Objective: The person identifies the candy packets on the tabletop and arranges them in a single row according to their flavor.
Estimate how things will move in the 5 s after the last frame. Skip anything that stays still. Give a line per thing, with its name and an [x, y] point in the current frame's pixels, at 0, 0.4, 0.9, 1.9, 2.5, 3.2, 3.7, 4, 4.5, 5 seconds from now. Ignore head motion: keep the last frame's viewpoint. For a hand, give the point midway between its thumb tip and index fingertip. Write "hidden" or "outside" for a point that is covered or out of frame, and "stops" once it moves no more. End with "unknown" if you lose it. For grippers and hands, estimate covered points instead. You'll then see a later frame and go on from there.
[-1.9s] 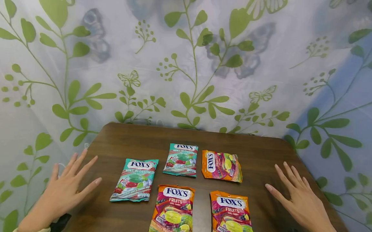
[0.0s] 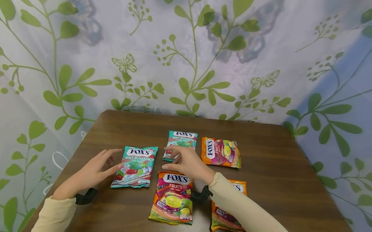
teal Fox's mint candy packet: [135, 167] [135, 167] [135, 167] [135, 167] [135, 167] [122, 151] [114, 136] [110, 132] stops
left hand: [124, 159] [126, 158] [128, 161] [130, 163] [131, 163] [118, 148] [108, 134] [104, 130] [101, 128] [101, 130]
right hand: [167, 158] [157, 159] [150, 161] [147, 164] [147, 164] [134, 149] [125, 135] [121, 131] stops

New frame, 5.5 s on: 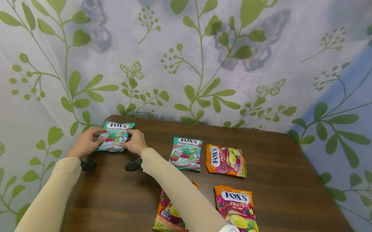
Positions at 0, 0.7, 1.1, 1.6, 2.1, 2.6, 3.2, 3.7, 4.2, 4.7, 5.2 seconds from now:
left hand: [106, 136] [106, 136] [109, 135] [119, 129] [132, 135] [146, 141] [158, 147] [168, 150] [173, 151] [177, 150] [179, 152]
right hand: [126, 137] [127, 137] [128, 138] [134, 142] [145, 148] [161, 153] [185, 153] [198, 153] stops

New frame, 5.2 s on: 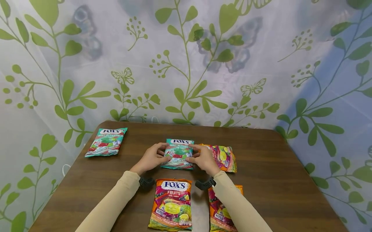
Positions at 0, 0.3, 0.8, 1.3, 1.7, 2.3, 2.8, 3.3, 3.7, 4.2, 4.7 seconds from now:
teal Fox's mint candy packet: [178, 154] [178, 154] [178, 154] [179, 154] [178, 154] [175, 153] [169, 149] [160, 144] [153, 142] [147, 142] [144, 142]
left hand: [172, 151] [172, 151] [172, 152] [172, 152] [172, 152] [170, 152] [164, 148] [154, 143] [148, 140] [142, 139] [139, 139]
right hand: [190, 152] [189, 152] [189, 153] [189, 153] [189, 153] [186, 152] [180, 147] [171, 144] [164, 142] [157, 141] [154, 141]

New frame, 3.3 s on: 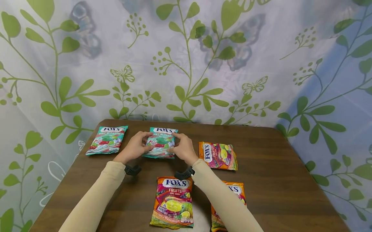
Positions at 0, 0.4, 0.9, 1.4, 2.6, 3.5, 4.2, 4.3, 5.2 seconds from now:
teal Fox's mint candy packet: [161, 142] [154, 141] [148, 140] [146, 141] [145, 141] [145, 142] stops
left hand: [155, 141] [149, 138] [143, 138] [140, 138] [139, 139] [140, 138] [159, 134] [161, 134] [193, 152]
right hand: [172, 142] [165, 140] [158, 139] [155, 140] [155, 140] [156, 141] [164, 142] [166, 142] [206, 144]

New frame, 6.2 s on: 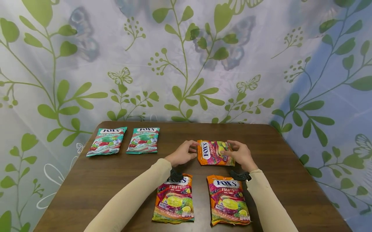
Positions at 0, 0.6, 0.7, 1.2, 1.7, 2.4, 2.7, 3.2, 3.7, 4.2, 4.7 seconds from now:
orange Fox's fruit candy packet: [216, 153] [216, 153] [215, 153] [216, 153] [215, 153] [215, 153] [214, 152] [203, 147] [190, 142] [183, 141] [179, 140]
left hand: [201, 150] [204, 151] [205, 151] [208, 152] [209, 152] [208, 153] [207, 152] [199, 143] [190, 132] [185, 130] [184, 132]
right hand: [228, 147] [227, 148] [227, 148] [227, 148] [227, 150] [227, 151] [226, 150] [216, 148] [201, 144] [190, 146] [183, 147]

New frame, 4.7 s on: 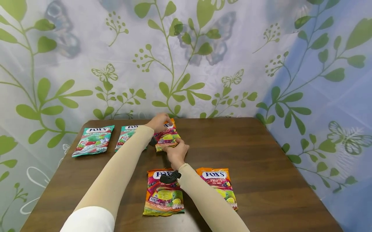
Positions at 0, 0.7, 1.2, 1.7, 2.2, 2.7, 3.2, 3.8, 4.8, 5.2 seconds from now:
left hand: [172, 127] [174, 129] [175, 130] [175, 130] [177, 126] [177, 127] [164, 146] [150, 171] [155, 183] [156, 186]
right hand: [172, 143] [169, 147] [169, 148] [169, 148] [174, 148] [177, 146] [183, 159] [184, 176] [177, 186] [177, 187]

